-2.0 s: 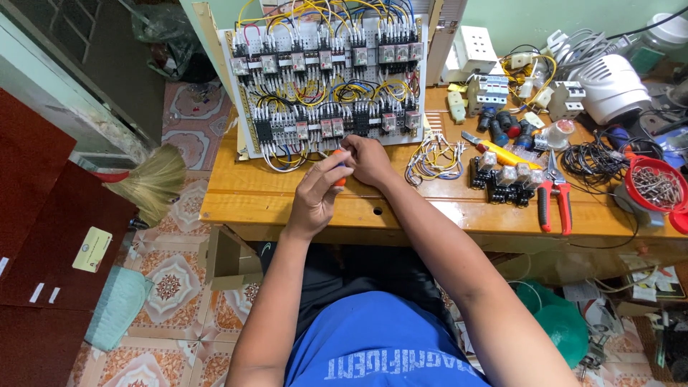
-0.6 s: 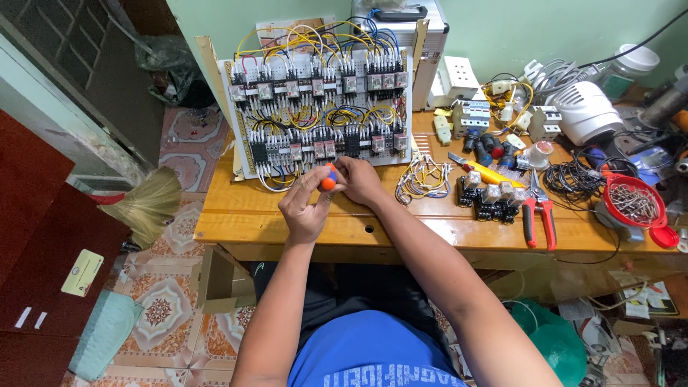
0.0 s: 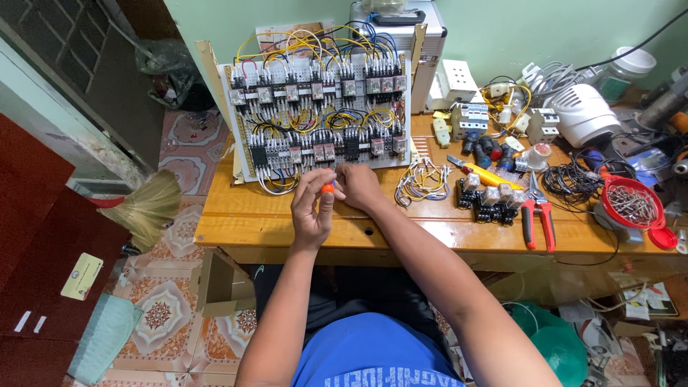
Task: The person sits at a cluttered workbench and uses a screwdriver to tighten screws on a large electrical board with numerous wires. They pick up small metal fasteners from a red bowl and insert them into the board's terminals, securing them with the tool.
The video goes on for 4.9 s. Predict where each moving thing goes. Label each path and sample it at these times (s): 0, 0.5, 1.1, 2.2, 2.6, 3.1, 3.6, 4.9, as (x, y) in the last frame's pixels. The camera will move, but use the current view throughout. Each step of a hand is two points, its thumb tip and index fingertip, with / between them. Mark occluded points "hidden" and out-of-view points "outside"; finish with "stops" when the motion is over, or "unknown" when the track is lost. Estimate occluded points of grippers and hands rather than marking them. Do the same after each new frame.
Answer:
left hand: (326, 192)/(333, 175) (340, 193)/(332, 172) (338, 188)/(332, 176) (351, 199)/(346, 189) (339, 193)/(337, 181) (344, 190)/(331, 171) (347, 195)/(347, 179) (322, 203)/(323, 190)
right hand: (333, 182)/(341, 183) (375, 184)/(376, 187) (395, 179)/(397, 163) (509, 239)/(443, 322) (339, 176)/(337, 172) (337, 184)/(334, 176) (333, 189)/(337, 180) (330, 173)/(334, 174)

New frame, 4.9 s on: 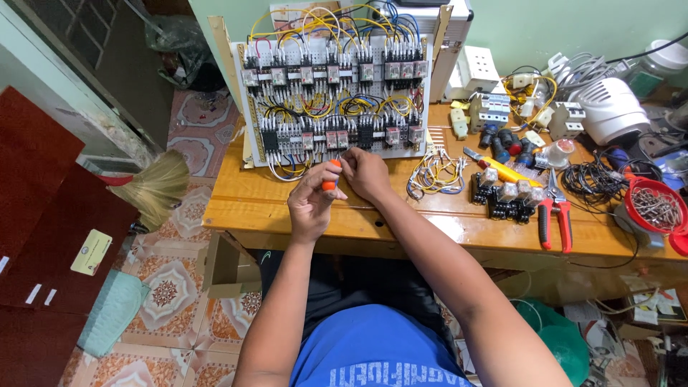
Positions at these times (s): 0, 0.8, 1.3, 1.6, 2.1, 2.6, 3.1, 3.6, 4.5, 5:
orange and blue screwdriver: (331, 176) (341, 176) (333, 168) (330, 168) (331, 170) (341, 175) (335, 174) (341, 170) (343, 178) (312, 179)
left hand: (334, 191)/(335, 177) (348, 180)/(355, 175) (349, 173)/(325, 165) (337, 179)/(324, 161) (330, 176)/(333, 162) (346, 182)/(349, 165) (340, 178)/(345, 169) (351, 175)/(346, 160) (358, 187)/(356, 166) (315, 193)/(314, 173)
right hand: (342, 160)/(345, 161) (345, 170)/(346, 161) (343, 162)/(346, 162) (340, 167)/(346, 167) (352, 172)/(358, 176) (356, 169)/(359, 159) (345, 174)/(335, 155) (341, 174)/(331, 152) (338, 168)/(335, 155) (335, 167)/(336, 162)

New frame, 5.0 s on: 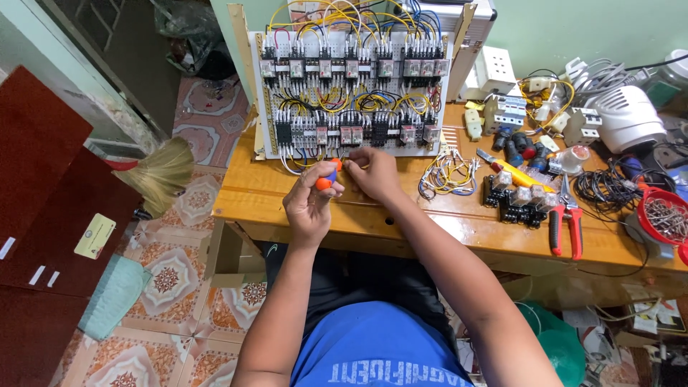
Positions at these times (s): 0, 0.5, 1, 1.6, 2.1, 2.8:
orange and blue screwdriver: (329, 175) (335, 174) (332, 173) (347, 171) stops
left hand: (332, 190)/(331, 169) (338, 187)/(338, 167) (336, 187)/(336, 168) (362, 183)/(360, 168) (361, 179)/(338, 165) (353, 177)/(348, 161)

